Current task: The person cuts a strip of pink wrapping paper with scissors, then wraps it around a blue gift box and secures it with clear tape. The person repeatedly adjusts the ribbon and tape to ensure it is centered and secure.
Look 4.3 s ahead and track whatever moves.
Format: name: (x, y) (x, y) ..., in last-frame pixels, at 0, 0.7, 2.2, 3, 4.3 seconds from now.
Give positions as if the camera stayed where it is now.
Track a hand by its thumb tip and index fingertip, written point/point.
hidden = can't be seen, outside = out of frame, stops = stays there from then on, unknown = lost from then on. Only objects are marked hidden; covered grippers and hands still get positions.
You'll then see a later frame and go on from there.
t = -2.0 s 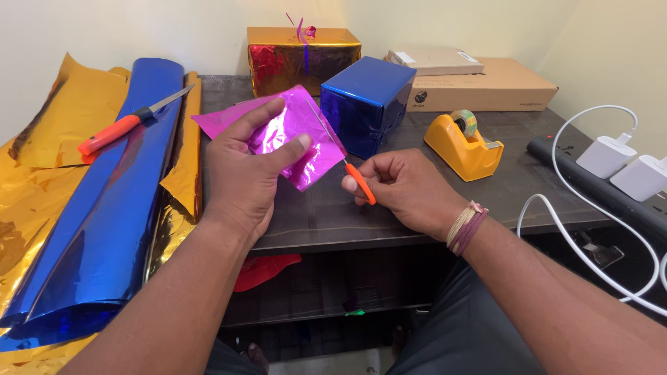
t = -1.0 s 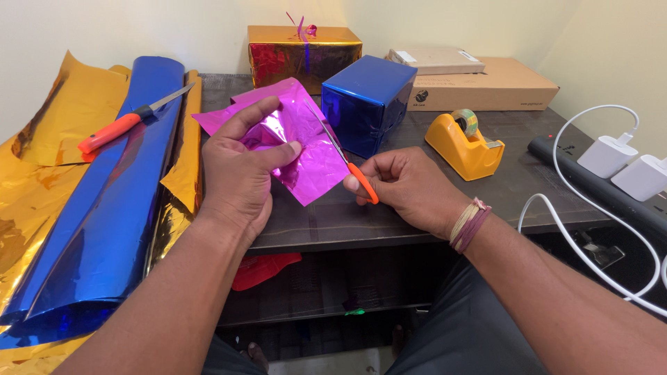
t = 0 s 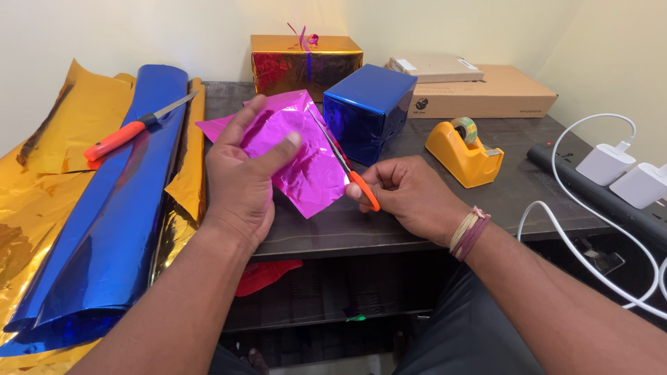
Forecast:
pink foil wrapping sheet: (292, 148) (296, 149) (297, 158) (293, 163) (302, 165)
left hand: (297, 140)/(269, 98) (300, 150)/(282, 108) (300, 145)/(280, 106) (274, 136)/(263, 113) (300, 149)/(278, 102)

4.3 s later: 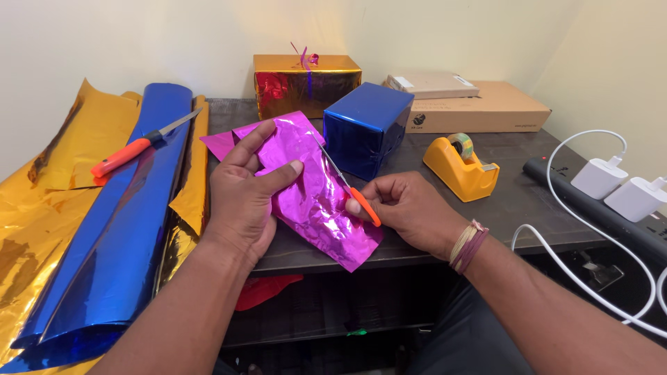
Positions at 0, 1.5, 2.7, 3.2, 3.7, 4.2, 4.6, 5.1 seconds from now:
pink foil wrapping sheet: (302, 182) (305, 189) (310, 196) (316, 204) (316, 202) (316, 201) (319, 209) (319, 210)
left hand: (300, 168)/(279, 122) (301, 167)/(284, 125) (300, 166)/(278, 121) (316, 177)/(296, 119) (296, 155)/(280, 119) (295, 155)/(279, 122) (309, 166)/(293, 123) (295, 152)/(283, 127)

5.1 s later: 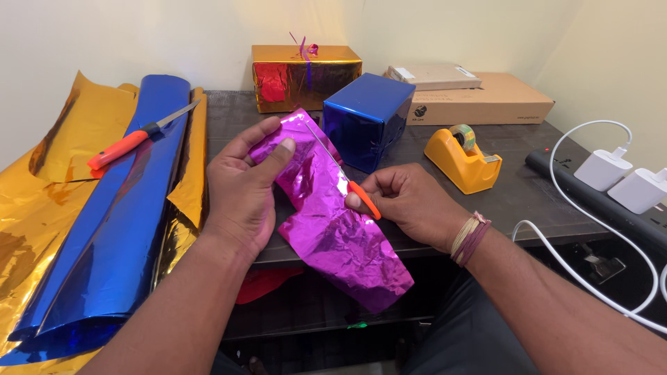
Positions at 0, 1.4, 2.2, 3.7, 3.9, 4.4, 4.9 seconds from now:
orange-handled scissors: (350, 182) (352, 181) (352, 176) (384, 154) (390, 153) (392, 148) (405, 141)
pink foil wrapping sheet: (318, 203) (320, 194) (325, 204) (276, 155) (225, 133) (210, 147) (190, 140)
thin pink foil strip: hidden hidden hidden (375, 199) (354, 199) (340, 198) (351, 194)
left hand: (293, 145)/(281, 119) (307, 162)/(286, 114) (317, 169)/(298, 117) (246, 120)/(201, 77) (186, 113)/(142, 68) (174, 119)/(144, 90) (334, 201)/(325, 194)
right hand: (350, 201)/(352, 207) (350, 198)/(354, 206) (351, 191)/(351, 201) (382, 176)/(380, 175) (382, 175)/(381, 174) (385, 165)/(383, 171) (397, 155)/(392, 160)

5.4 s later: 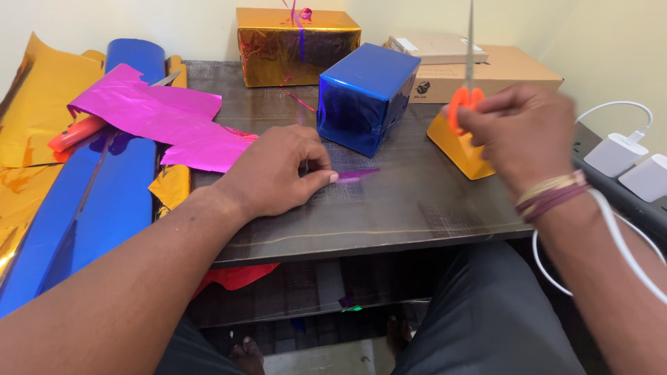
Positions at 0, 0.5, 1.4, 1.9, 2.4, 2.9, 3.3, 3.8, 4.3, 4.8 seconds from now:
orange-handled scissors: (468, 92) (515, 130) (520, 164) stops
thin pink foil strip: (344, 176) (343, 177) (334, 111) (349, 114) (350, 146) (382, 88) (375, 88) (358, 90) stops
blue gift box: (366, 99) (366, 99) (366, 99) (368, 101) (365, 141) (367, 134) stops
left hand: (332, 178)/(321, 173) (332, 181)/(321, 175) (330, 116)/(322, 119) (346, 122)/(342, 129) (349, 150)/(340, 159) (377, 93)/(363, 102) (365, 92)/(348, 110) (322, 83)/(313, 100) (319, 95)/(319, 107) (309, 117)/(315, 117)
right hand: (457, 109)/(474, 112) (519, 136)/(532, 135) (429, 112)/(429, 99) (391, 107)/(396, 93) (433, 110)/(395, 124) (418, 66)/(392, 79) (446, 54)/(439, 73) (436, 82)/(427, 91) (414, 109)/(406, 118) (405, 131)/(393, 129)

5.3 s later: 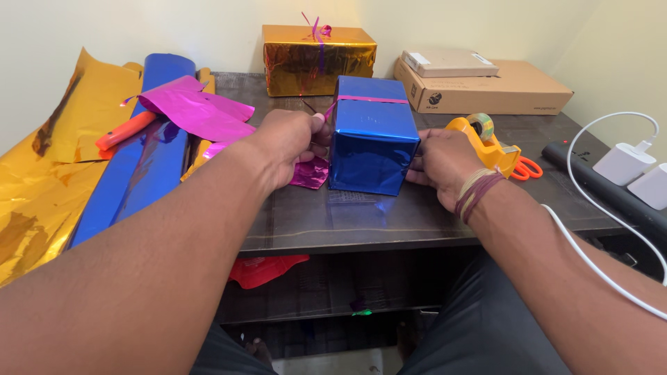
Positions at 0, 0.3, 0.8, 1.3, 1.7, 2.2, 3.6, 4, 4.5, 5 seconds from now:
thin pink foil strip: (370, 99) (368, 97) (371, 99) (370, 97) (366, 89) (367, 88) (360, 77) (357, 71) stops
blue gift box: (372, 134) (368, 133) (373, 133) (371, 132) (371, 124) (375, 122) (372, 108) (368, 107) (372, 99) (372, 99)
left hand: (322, 120)/(332, 132) (329, 116)/(336, 126) (332, 117)/(323, 117) (330, 136)/(343, 128) (330, 158)/(342, 125) (343, 166)/(333, 100) (356, 148)/(325, 118) (350, 159)/(337, 154) (342, 157)/(346, 152) (346, 159)/(348, 158)
right hand: (417, 145)/(405, 142) (414, 138)/(398, 143) (407, 143)/(404, 138) (405, 142)/(397, 140) (406, 165)/(389, 145) (385, 169)/(392, 149) (392, 160)/(409, 120) (394, 160)/(415, 118) (449, 139)/(458, 100) (467, 163)/(494, 133)

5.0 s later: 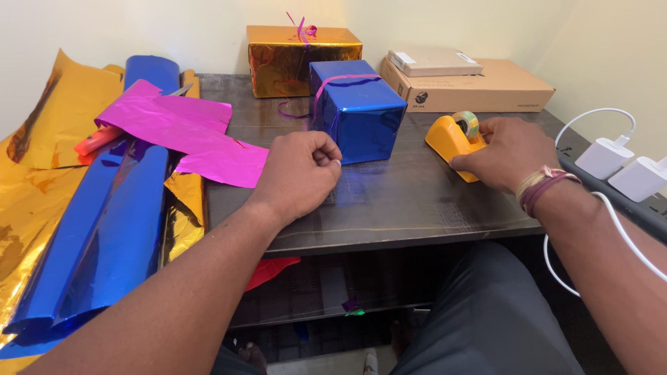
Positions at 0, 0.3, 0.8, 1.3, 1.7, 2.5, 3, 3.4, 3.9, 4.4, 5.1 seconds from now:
yellow tape dispenser: (459, 147) (450, 149) (407, 171) (385, 172) (386, 170) (383, 172) (384, 173) (384, 173) (383, 173) (381, 174) (442, 149)
piece of clear tape: hidden hidden hidden hidden hidden hidden (425, 149) (431, 155) (434, 163) (408, 122) (487, 99)
left hand: (335, 164)/(338, 162) (347, 166)/(337, 163) (378, 197)/(353, 146) (374, 193)/(361, 159) (375, 194)/(360, 158) (374, 196)/(361, 161) (374, 195)/(360, 158) (376, 196)/(361, 159) (376, 195)/(359, 158) (376, 194)/(355, 157) (373, 184)/(353, 154)
right hand: (455, 165)/(481, 135) (456, 173)/(471, 128) (417, 196)/(403, 158) (408, 133)/(401, 134) (416, 146)/(411, 160) (406, 145)/(408, 151) (432, 137)/(429, 113) (442, 142)/(447, 131) (441, 160)/(445, 147) (404, 190)/(427, 97) (442, 175)/(530, 68)

